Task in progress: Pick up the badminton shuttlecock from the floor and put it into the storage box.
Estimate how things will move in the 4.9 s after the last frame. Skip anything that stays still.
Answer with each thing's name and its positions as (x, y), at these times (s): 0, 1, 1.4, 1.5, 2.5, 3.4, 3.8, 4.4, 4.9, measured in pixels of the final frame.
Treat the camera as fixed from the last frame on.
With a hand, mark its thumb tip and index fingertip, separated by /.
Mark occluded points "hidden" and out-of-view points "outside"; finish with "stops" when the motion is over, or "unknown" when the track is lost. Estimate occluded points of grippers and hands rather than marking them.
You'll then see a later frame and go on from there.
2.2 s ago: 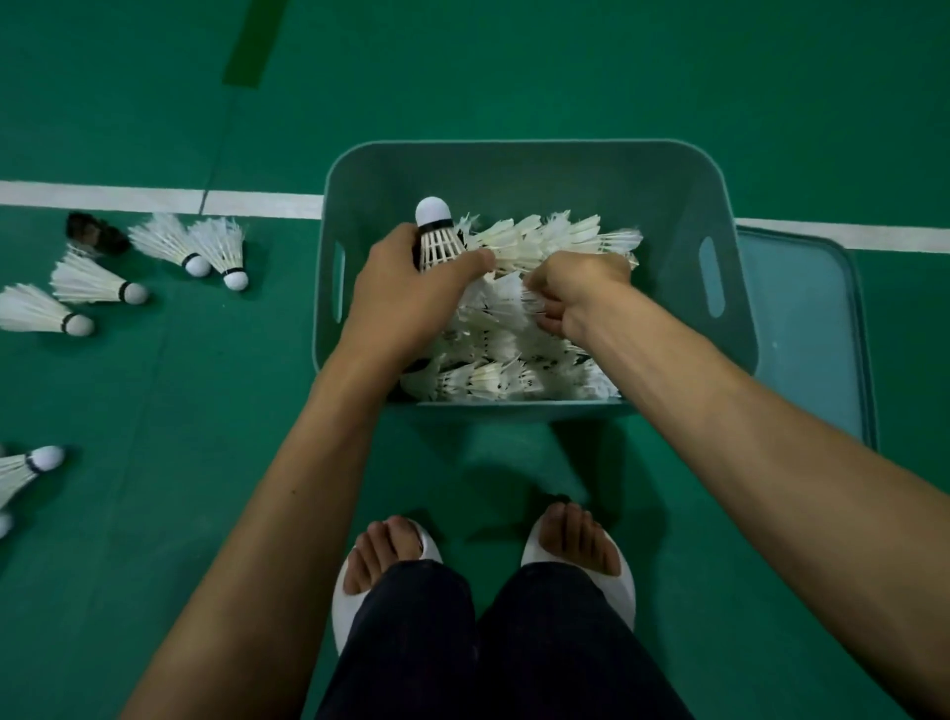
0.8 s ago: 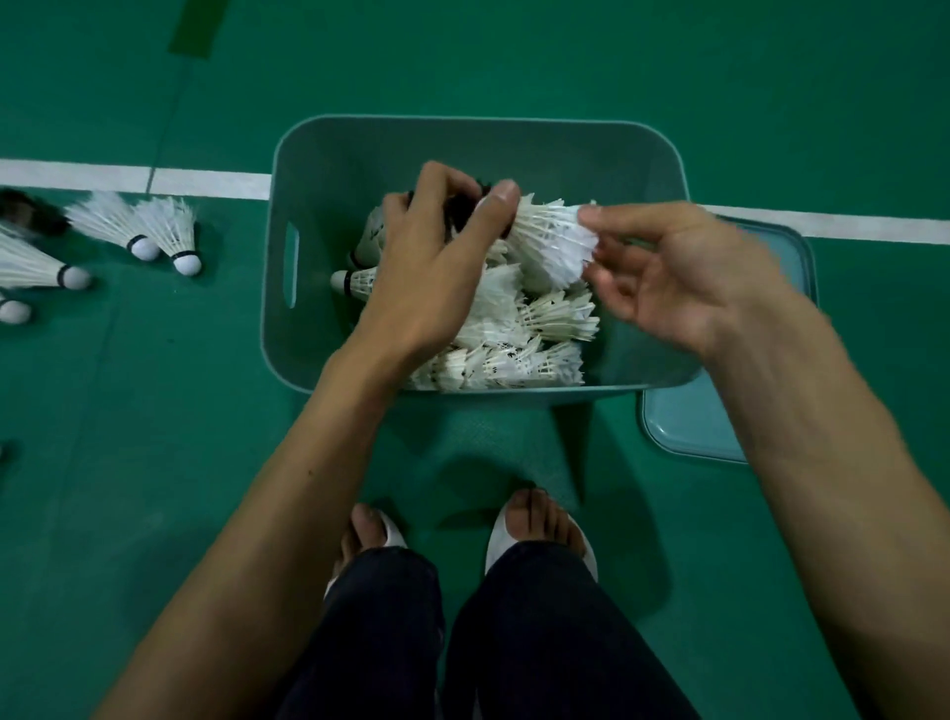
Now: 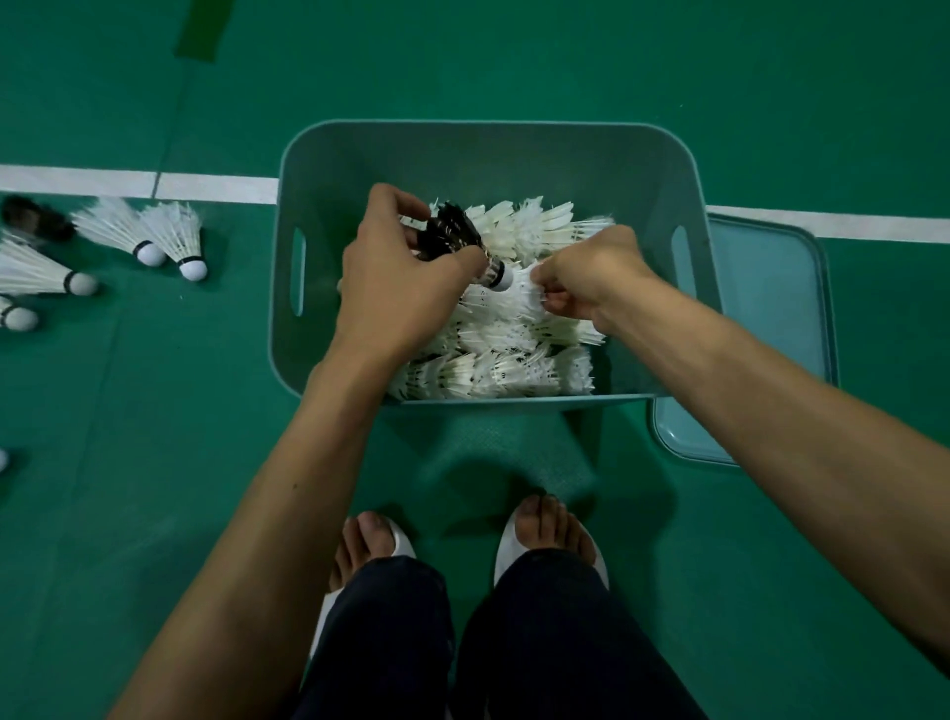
black-feathered shuttlecock: (463, 243) (511, 200) (604, 223) (619, 239) (545, 290) stops
white shuttlecock: outside outside outside outside outside outside outside (107, 304) (413, 143)
white shuttlecock: outside outside outside outside outside outside outside outside (479, 269)
white shuttlecock: hidden hidden hidden hidden hidden outside outside outside (217, 298)
left hand: (481, 249)/(437, 213) (513, 224)/(510, 235) (526, 251)/(502, 236) (505, 278)/(501, 244) (458, 295)/(492, 245) outside outside outside (343, 83)/(345, 153)
right hand: (530, 283)/(545, 278) (549, 245)/(550, 279) (641, 214)/(625, 220) (653, 229)/(650, 227) (603, 245)/(594, 265) (32, 388)/(36, 352) outside outside (486, 223)/(506, 252)

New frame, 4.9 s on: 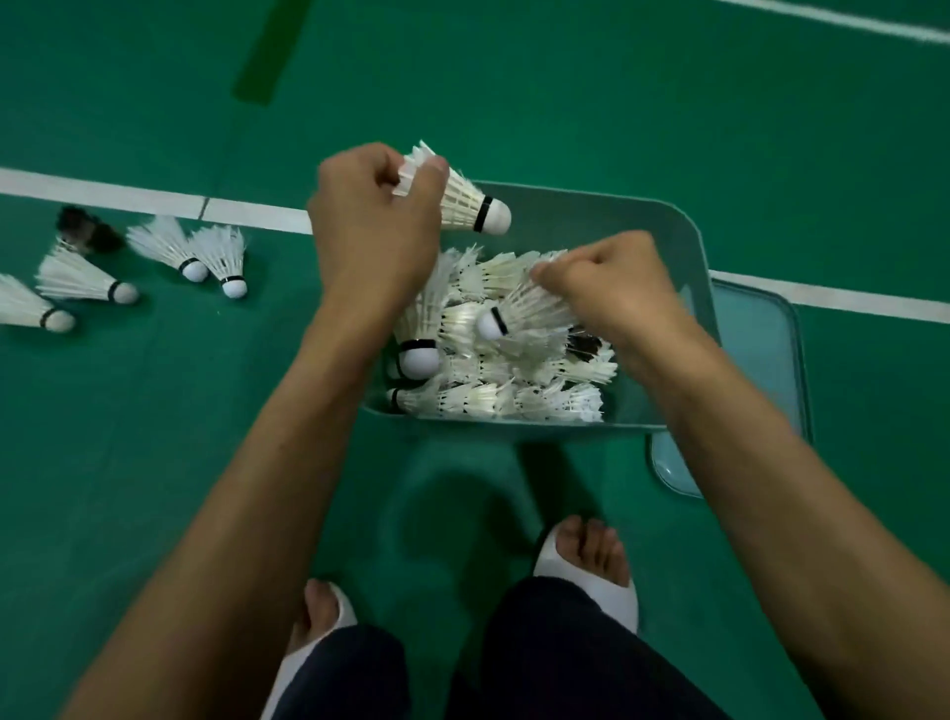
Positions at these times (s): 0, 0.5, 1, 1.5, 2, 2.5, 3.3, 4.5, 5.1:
white shuttlecock: (456, 196) (413, 204) (431, 202) (446, 229) (451, 227) (458, 237) (484, 346) (461, 369) hidden
white shuttlecock: (524, 309) (486, 342) (453, 371) (442, 389) (443, 385) (443, 375) hidden hidden hidden
white shuttlecock: (423, 318) (415, 321) (437, 320) (440, 334) (441, 336) (440, 341) (435, 355) (447, 325) (470, 335)
left hand: (438, 153)/(432, 207) (389, 167)/(378, 222) (414, 164)/(401, 210) (438, 193)/(423, 231) (440, 192)/(429, 228) (449, 200)/(431, 238) (512, 268)/(504, 287) (462, 179)/(463, 216) (488, 204)/(507, 237)
right hand: (534, 272)/(545, 296) (431, 370)/(447, 350) (449, 381)/(458, 365) (448, 365)/(449, 367) (450, 377)/(449, 369) (433, 349)/(440, 355) (521, 339)/(518, 321) (482, 377)/(496, 365) (523, 314)/(532, 305)

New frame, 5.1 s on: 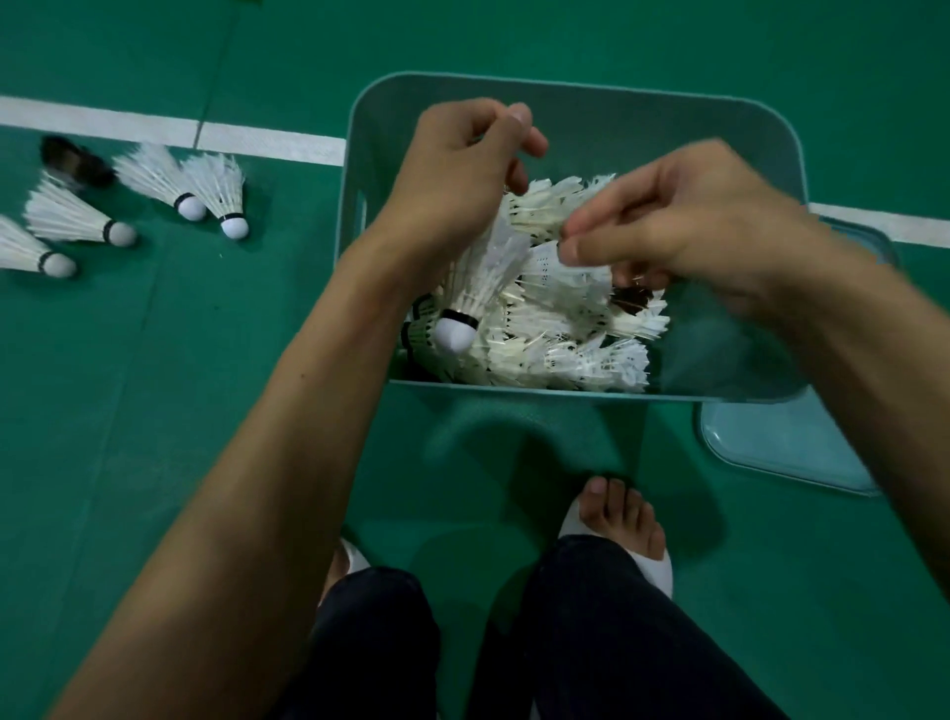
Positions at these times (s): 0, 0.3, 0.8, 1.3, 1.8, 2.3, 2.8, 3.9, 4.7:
white shuttlecock: (477, 290) (489, 301) (490, 334) (481, 338) (489, 343) hidden hidden hidden hidden
white shuttlecock: (221, 193) (221, 193) (221, 193) (221, 193) (221, 193) (221, 193) (221, 193) (181, 197) (200, 29)
white shuttlecock: (162, 180) (162, 180) (162, 180) (162, 180) (162, 180) (162, 180) (162, 180) (162, 180) (194, 169)
white shuttlecock: (77, 217) (77, 217) (77, 217) (77, 217) (77, 217) (77, 217) (77, 217) (77, 217) (101, 188)
left hand: (514, 110)/(538, 156) (539, 133)/(560, 180) (434, 230)/(454, 236) (437, 290)/(446, 308) (442, 304)/(473, 299) (433, 315)/(460, 304) (433, 304)/(446, 277) (142, 338)/(96, 318) (213, 196)/(170, 182)
right hand: (555, 257)/(567, 246) (537, 271)/(535, 270) (506, 310)/(510, 311) (505, 330)/(512, 334) (539, 330)/(520, 335) (529, 305)/(522, 308) (534, 308)/(528, 307) (146, 192)/(157, 177) (177, 21)/(220, 3)

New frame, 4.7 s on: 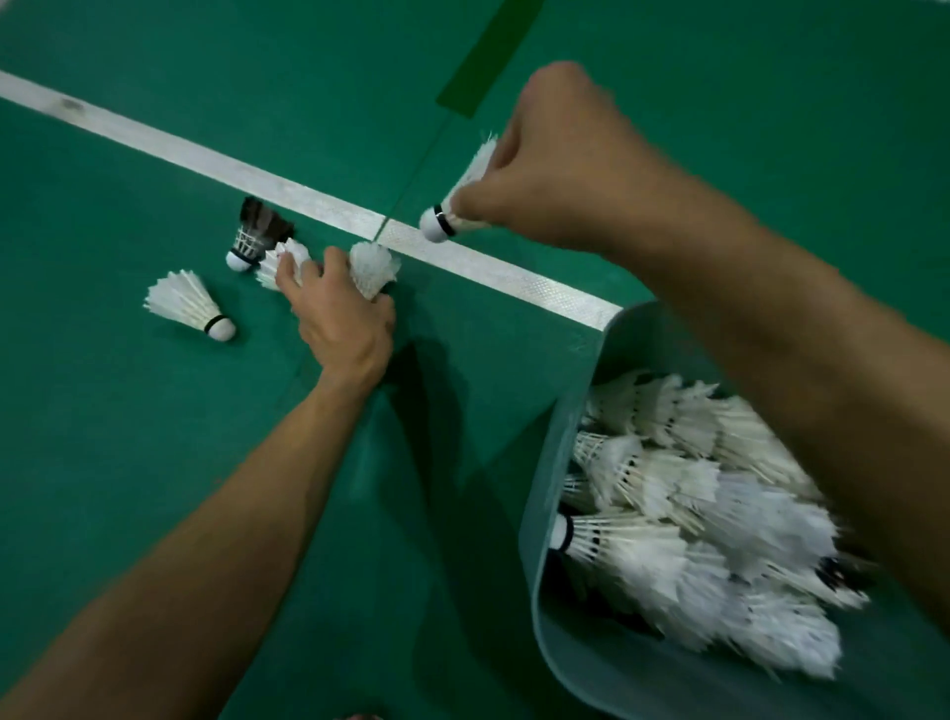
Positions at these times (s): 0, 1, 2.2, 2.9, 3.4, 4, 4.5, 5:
white shuttlecock: (462, 200) (754, 470) (792, 632) hidden hidden hidden hidden hidden
white shuttlecock: (373, 270) (393, 317) (823, 458) (801, 497) outside (816, 637) hidden hidden
white shuttlecock: (283, 266) hidden (722, 546) (703, 572) (726, 564) (753, 555) (838, 565) outside
left hand: (382, 299)/(348, 278) (420, 348)/(382, 331) (883, 523)/(826, 480) (869, 561)/(807, 516) outside (874, 579)/(821, 531) (826, 566)/(811, 558) (847, 654)/(874, 575)
right hand: (453, 203)/(499, 192) (876, 435)/(814, 509) (831, 572)/(827, 615) (778, 555)/(776, 603) outside (852, 651)/(855, 654) (930, 626)/(913, 639) outside

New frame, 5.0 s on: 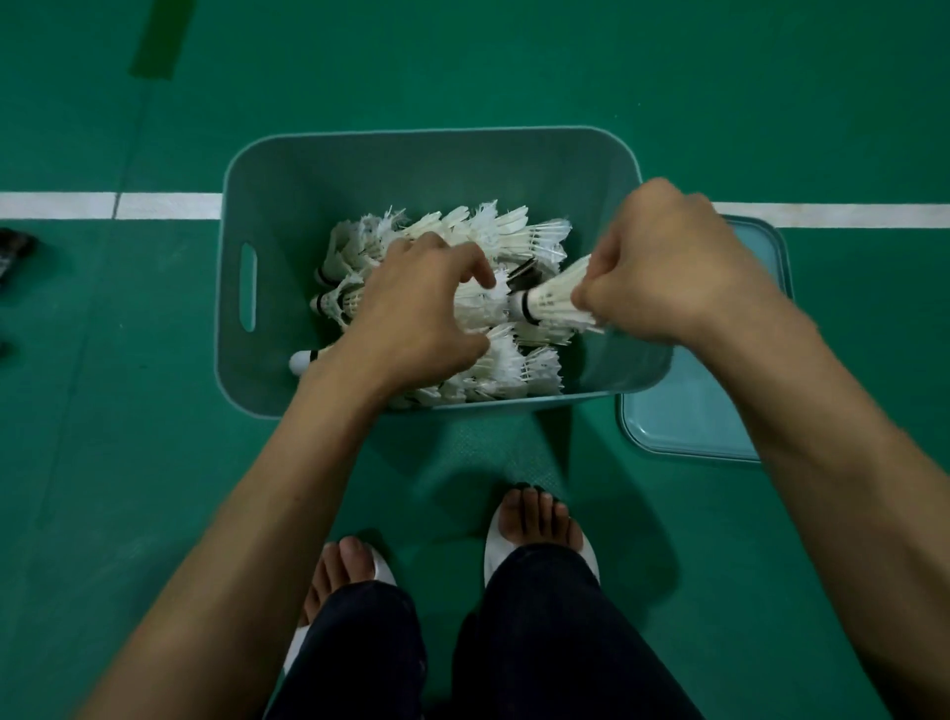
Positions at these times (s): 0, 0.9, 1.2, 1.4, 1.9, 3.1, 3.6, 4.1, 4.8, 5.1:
white shuttlecock: (557, 298) (509, 339) (499, 346) (499, 348) hidden hidden hidden hidden hidden hidden
white shuttlecock: outside outside outside outside outside (21, 234) (435, 110) (460, 248) (460, 267) (461, 274)
black-feathered shuttlecock: (12, 251) (12, 251) (12, 251) (12, 251) (12, 251) (27, 205) (516, 108) (561, 252) (533, 275) (543, 290)
left hand: (493, 338)/(494, 279) (492, 365)/(489, 304) (496, 363)/(478, 321) (496, 357)/(486, 306) (131, 242)/(136, 232) outside (421, 132)/(429, 67) (446, 285)/(461, 208) (436, 301)/(453, 242) (443, 309)/(470, 255)
right hand: (594, 288)/(602, 283) (536, 339)/(542, 348) (521, 345)/(524, 341) (513, 342)/(533, 334) (107, 221)/(192, 148) outside (496, 83)/(513, 58) (588, 258)/(580, 235) (566, 259)/(561, 249) (561, 263)/(558, 260)

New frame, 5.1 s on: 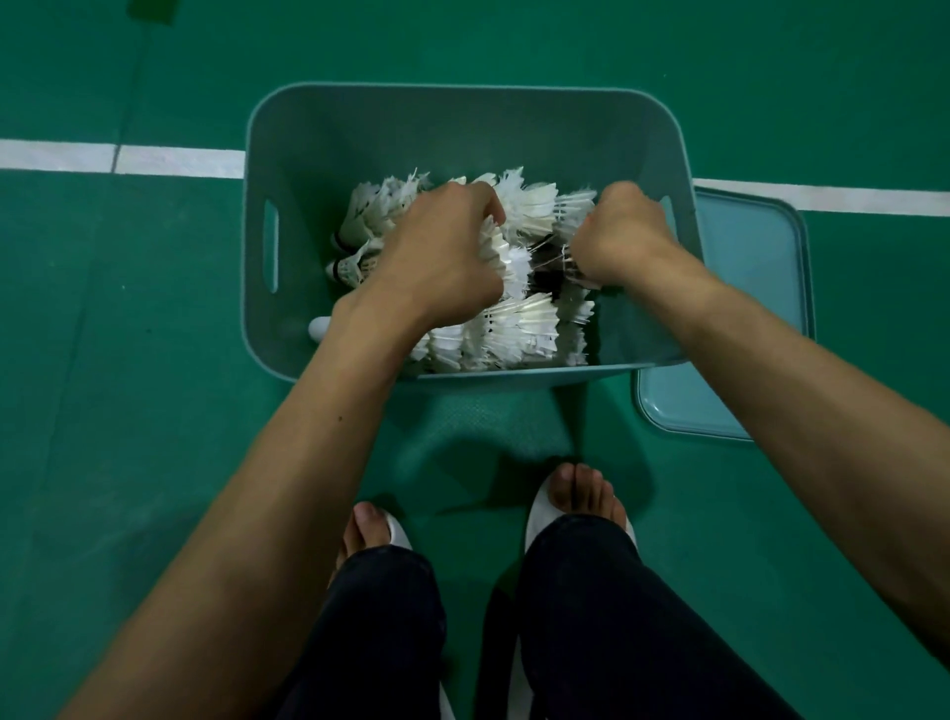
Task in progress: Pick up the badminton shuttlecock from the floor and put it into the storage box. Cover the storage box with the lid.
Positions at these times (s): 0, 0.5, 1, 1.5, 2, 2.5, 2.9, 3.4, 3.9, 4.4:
white shuttlecock: (491, 240) (537, 244) (604, 297) (568, 301) (566, 318) (597, 323) (597, 323) (597, 323) hidden hidden
black-feathered shuttlecock: (573, 261) (592, 265) (592, 265) (592, 265) (592, 265) (592, 265) (592, 265) (592, 265) hidden hidden
teal plastic box lid: (724, 313) (724, 313) (724, 313) (724, 313) (724, 313) (724, 313) (730, 315) outside (541, 287) (488, 241)
left hand: (474, 276)/(503, 221) (532, 270)/(534, 186) (556, 370)/(551, 299) (534, 334)/(532, 285) (543, 334)/(537, 291) (864, 345)/(876, 305) (688, 461)/(694, 384) (783, 513)/(814, 435) (335, 314)/(315, 259) (276, 257)/(254, 241)
right hand: (595, 232)/(592, 230) (564, 205)/(570, 214) (627, 260)/(648, 229) (614, 274)/(622, 276) (576, 272)/(595, 273) (903, 285)/(868, 310) (801, 429)/(774, 412) outside (749, 233)/(794, 221) (680, 209)/(686, 207)

